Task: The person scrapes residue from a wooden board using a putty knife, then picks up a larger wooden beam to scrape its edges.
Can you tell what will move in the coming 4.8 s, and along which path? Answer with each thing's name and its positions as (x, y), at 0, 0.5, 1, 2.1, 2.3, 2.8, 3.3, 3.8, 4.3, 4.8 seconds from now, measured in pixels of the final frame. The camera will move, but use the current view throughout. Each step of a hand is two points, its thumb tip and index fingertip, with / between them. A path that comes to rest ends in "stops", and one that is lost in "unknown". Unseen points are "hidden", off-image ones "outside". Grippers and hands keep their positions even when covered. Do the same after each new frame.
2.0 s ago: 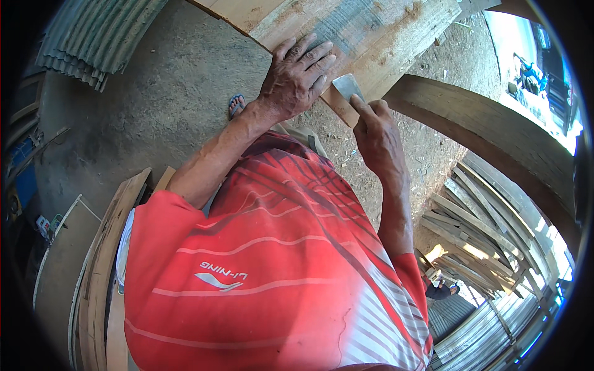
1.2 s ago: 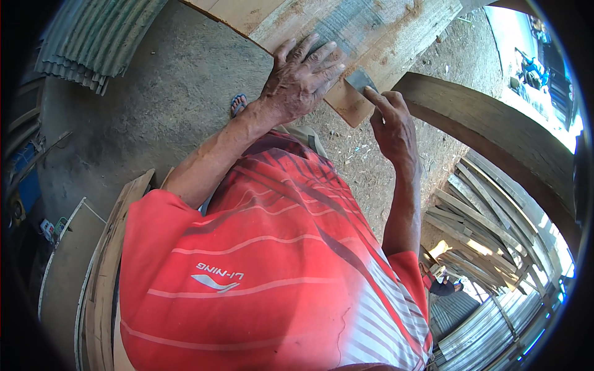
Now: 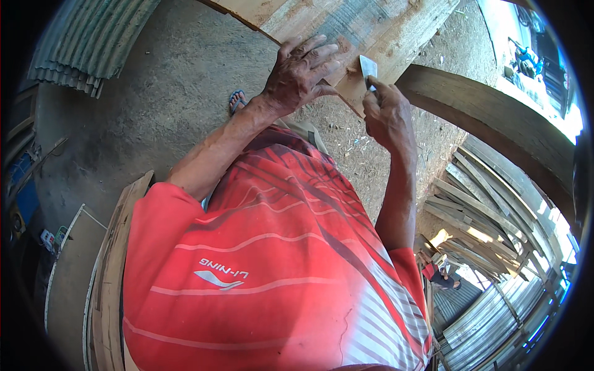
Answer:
metal putty knife: (369, 72) (351, 85) (359, 87) (357, 83) (361, 83) (351, 88) (356, 87) (351, 94) (362, 78) (355, 87)
right hand: (370, 93)/(370, 80) (350, 106)/(353, 92) (358, 116)/(358, 97) (373, 114)/(362, 90) (375, 115)/(366, 89) (365, 118)/(355, 91) (364, 119)/(357, 93) (364, 127)/(355, 100) (368, 109)/(364, 84) (359, 121)/(354, 97)

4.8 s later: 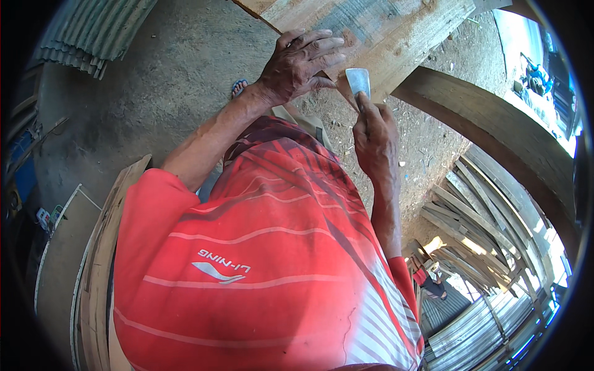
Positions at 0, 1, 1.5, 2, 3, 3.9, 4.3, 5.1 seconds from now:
right hand: (360, 120)/(357, 95) (366, 129)/(361, 104) (368, 124)/(361, 99) (374, 117)/(364, 94) (376, 111)/(366, 89) (372, 121)/(363, 97) (373, 114)/(366, 90) (369, 120)/(367, 93)

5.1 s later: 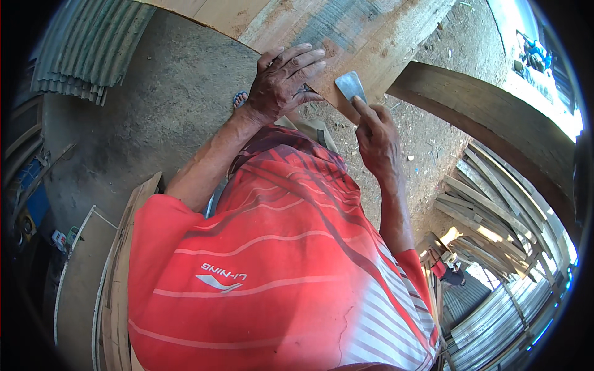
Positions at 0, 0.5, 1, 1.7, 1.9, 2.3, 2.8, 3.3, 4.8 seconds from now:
metal putty knife: (352, 90) (358, 100) (328, 119) (330, 97) (337, 87) (353, 72) (380, 46) (390, 42) (402, 40)
left hand: (318, 101)/(326, 66) (320, 98)/(327, 65) (302, 94)/(322, 64) (280, 68)/(308, 37) (269, 38)/(295, 12) (268, 28)/(291, 4) (272, 25)/(291, 3) (277, 19)/(289, 0) (379, 53)/(378, 15)
right hand: (364, 125)/(358, 99) (358, 134)/(358, 110) (323, 150)/(328, 125) (312, 126)/(328, 101) (319, 114)/(336, 92) (335, 94)/(351, 77) (369, 63)/(379, 51) (381, 60)/(388, 47) (411, 63)/(408, 46)

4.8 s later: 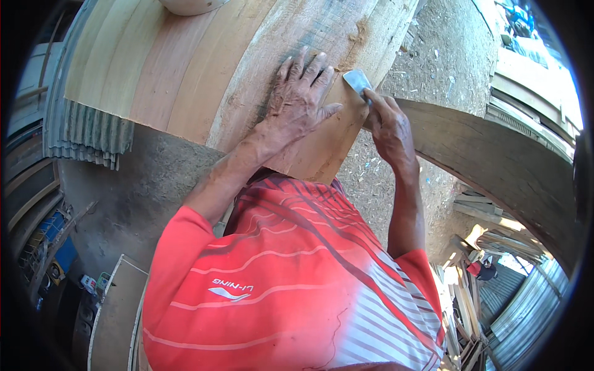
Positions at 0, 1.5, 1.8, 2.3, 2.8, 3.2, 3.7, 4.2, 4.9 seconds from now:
metal putty knife: (359, 85) (367, 58) (369, 61) (366, 61) (360, 84) (364, 82) (372, 176) hidden hidden
left hand: (337, 108)/(329, 68) (340, 90)/(334, 60) (341, 92)/(334, 61) (341, 91)/(334, 61) (335, 84)/(335, 59) (321, 83)/(325, 59) (319, 77)/(322, 57) (314, 70)/(318, 54) (433, 147)/(420, 113)
right hand: (372, 108)/(366, 90) (380, 73)/(371, 61) (384, 80)/(375, 66) (385, 80)/(374, 68) (373, 111)/(366, 88) (369, 112)/(371, 91) (382, 193)/(381, 178) (464, 144)/(464, 141) (455, 94)/(454, 87)

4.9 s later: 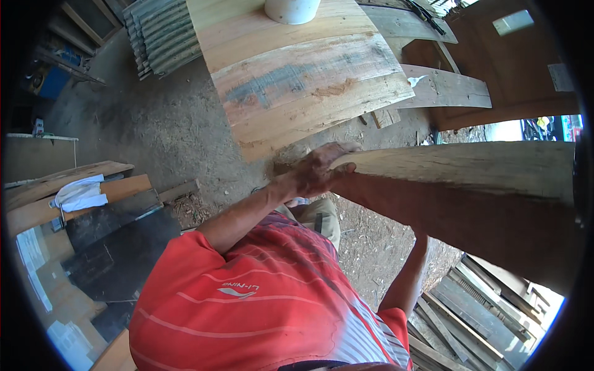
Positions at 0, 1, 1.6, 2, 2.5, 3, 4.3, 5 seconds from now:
metal putty knife: hidden (414, 206) (407, 131) (329, 92) (320, 90) (317, 88) (322, 78) (332, 100)
left hand: (352, 165)/(356, 146) (241, 135)/(237, 115) (255, 229)/(256, 182) (296, 216)/(296, 184) (372, 181)/(367, 183) (351, 113)/(324, 132) (340, 113)/(320, 121) (342, 116)/(318, 123)
right hand: (414, 199)/(417, 195) (416, 218)/(412, 209) (418, 144)/(411, 134) (346, 93)/(335, 90) (330, 86)/(326, 92) (325, 82)/(318, 87) (342, 77)/(329, 78) (349, 107)/(338, 100)

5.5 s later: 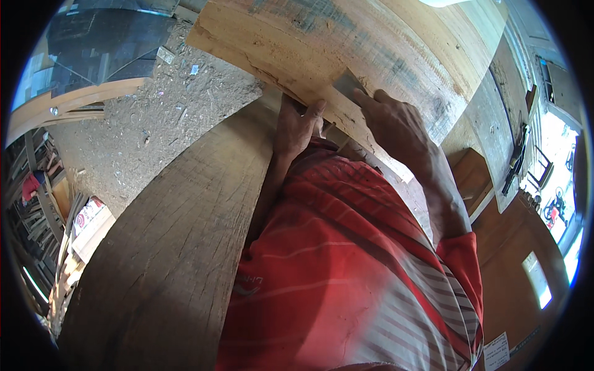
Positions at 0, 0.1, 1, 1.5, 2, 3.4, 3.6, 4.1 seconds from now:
metal putty knife: (351, 87) (357, 88) (339, 65) (329, 69) (352, 89) (356, 57) (350, 55) (357, 62)
left hand: (324, 100)/(303, 80) (325, 100)/(302, 81) (324, 100)/(307, 84) (324, 101)/(304, 82) (323, 99)/(304, 79) (320, 83)/(296, 68) stops
right hand: (368, 109)/(361, 97) (371, 106)/(362, 93) (345, 85)/(345, 80) (340, 96)/(338, 76) (377, 106)/(357, 94) (359, 41)/(364, 40) (358, 38)/(365, 38) (361, 51)/(368, 44)

